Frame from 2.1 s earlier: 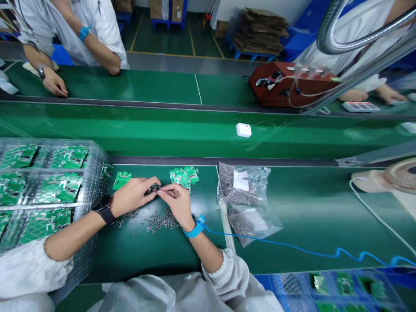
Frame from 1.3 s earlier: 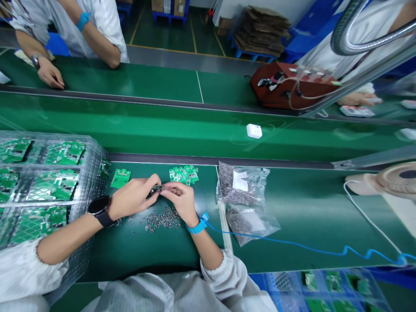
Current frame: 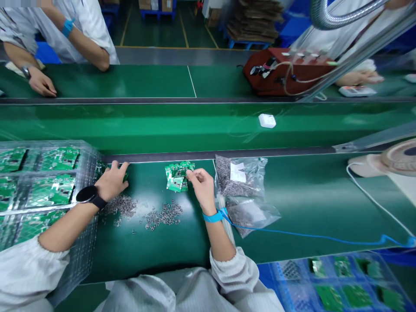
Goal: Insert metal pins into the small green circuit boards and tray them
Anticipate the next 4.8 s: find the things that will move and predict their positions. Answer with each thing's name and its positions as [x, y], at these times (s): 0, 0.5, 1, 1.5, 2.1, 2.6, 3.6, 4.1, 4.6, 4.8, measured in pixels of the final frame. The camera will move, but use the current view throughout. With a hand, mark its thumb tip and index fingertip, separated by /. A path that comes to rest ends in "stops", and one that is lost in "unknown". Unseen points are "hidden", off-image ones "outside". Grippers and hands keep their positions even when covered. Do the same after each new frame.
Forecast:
small green circuit board: [122, 178] [135, 166] [133, 170] [136, 175] [150, 182] [151, 184] [143, 179] [143, 179] [146, 182] [146, 184]
left hand: [127, 179]/[128, 165] [141, 171]/[143, 162] [141, 171]/[147, 166] [145, 174]/[150, 165] [152, 185]/[160, 178] [154, 187]/[160, 179] [152, 183]/[153, 178] [148, 182]/[153, 176] [156, 184]/[151, 181] [155, 185]/[151, 183]
right hand: [188, 169]/[191, 176] [146, 199]/[147, 200] [139, 204]/[138, 205] [152, 187]/[154, 186] [155, 184]/[163, 182] [156, 184]/[164, 182] [156, 207]/[151, 214] [154, 194]/[152, 192] [157, 183]/[167, 184] [157, 183]/[168, 186]

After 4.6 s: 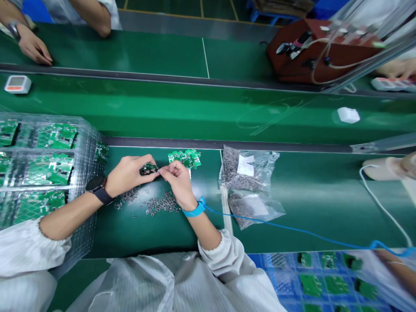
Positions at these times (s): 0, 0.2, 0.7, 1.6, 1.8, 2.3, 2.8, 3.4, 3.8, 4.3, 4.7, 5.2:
small green circuit board: [149, 169] [149, 171] [149, 171] [150, 172] [148, 167] [168, 158] [181, 160] hidden hidden hidden hidden hidden
small green circuit board: [101, 152] [101, 152] [101, 152] [101, 152] [101, 152] [101, 152] [116, 154] [133, 156] [135, 158] [135, 164] stops
left hand: [159, 172]/[153, 168] [158, 172]/[153, 170] [157, 172]/[154, 170] [156, 171]/[153, 172] [155, 170]/[153, 162] [145, 160]/[143, 141] [108, 154]/[116, 150] [132, 162]/[141, 153] [140, 163]/[146, 153] [142, 162]/[147, 154] stops
right hand: [160, 170]/[170, 172] [159, 170]/[171, 174] [160, 170]/[172, 176] [159, 169]/[165, 171] [157, 169]/[157, 166] [178, 162]/[178, 162] [191, 160]/[188, 160] [142, 187]/[140, 190] [142, 188]/[141, 190] [143, 192]/[135, 187] [140, 189]/[134, 188] [137, 188]/[133, 189]

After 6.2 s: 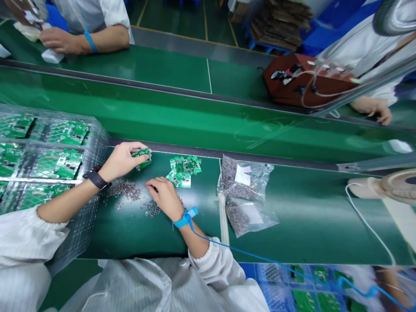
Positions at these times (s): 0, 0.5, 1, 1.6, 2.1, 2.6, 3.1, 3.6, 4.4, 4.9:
small green circuit board: [142, 157] [145, 157] [146, 158] [148, 167] [146, 163] [144, 172] [153, 172] [159, 169] [159, 172] [150, 158]
left hand: [151, 156]/[150, 154] [153, 159]/[153, 158] [152, 160]/[155, 161] [156, 175]/[157, 174] [153, 173]/[154, 172] [147, 178]/[146, 180] [159, 176]/[159, 180] [161, 176]/[165, 165] [161, 177]/[167, 164] [161, 163]/[162, 157]
right hand: [148, 186]/[142, 189] [152, 188]/[147, 191] [151, 186]/[145, 187] [157, 173]/[157, 171] [157, 177]/[151, 177] [158, 174]/[158, 174] [164, 169]/[169, 171] [166, 168]/[170, 171] [166, 169]/[169, 169] [144, 197]/[141, 196]

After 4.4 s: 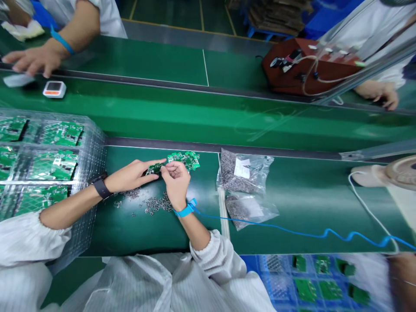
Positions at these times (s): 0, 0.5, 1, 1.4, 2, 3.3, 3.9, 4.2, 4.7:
small green circuit board: [155, 169] [146, 155] [148, 160] [145, 173] stops
left hand: [158, 174]/[164, 161] [157, 160]/[158, 155] [158, 165]/[157, 158] [159, 177]/[158, 172] [161, 170]/[156, 172] stops
right hand: [163, 166]/[166, 166] [143, 195]/[140, 194] [137, 202]/[134, 207] [160, 172]/[158, 171] [161, 171]/[156, 171] [158, 171]/[154, 172] [161, 173]/[153, 172] stops

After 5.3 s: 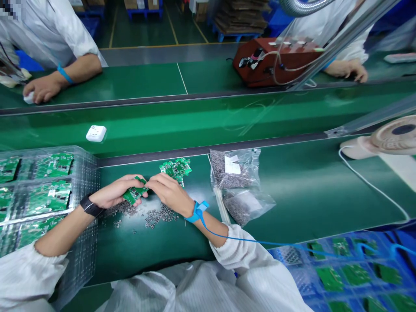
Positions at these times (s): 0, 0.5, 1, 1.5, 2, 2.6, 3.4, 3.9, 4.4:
small green circuit board: [136, 192] [142, 193] [172, 169] hidden hidden hidden hidden hidden hidden
left hand: [149, 186]/[145, 186] [153, 195]/[148, 188] [178, 180]/[174, 165] [182, 176]/[180, 162] [171, 178]/[162, 167] [176, 183]/[165, 179] [174, 167]/[164, 157] [168, 172]/[161, 159] [184, 167]/[171, 157]
right hand: [151, 187]/[143, 189] [153, 193]/[150, 189] [193, 198]/[188, 194] [210, 217]/[204, 219] [212, 220]/[207, 223] stops

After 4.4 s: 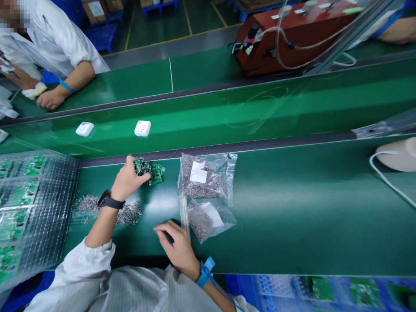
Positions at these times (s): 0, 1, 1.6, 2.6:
bunch of small green circuit boards: [148, 171] [162, 167] [167, 172] [166, 172]
left hand: [148, 173]/[138, 162] [167, 174]/[156, 161] [166, 181]/[164, 162] [161, 179]/[165, 160]

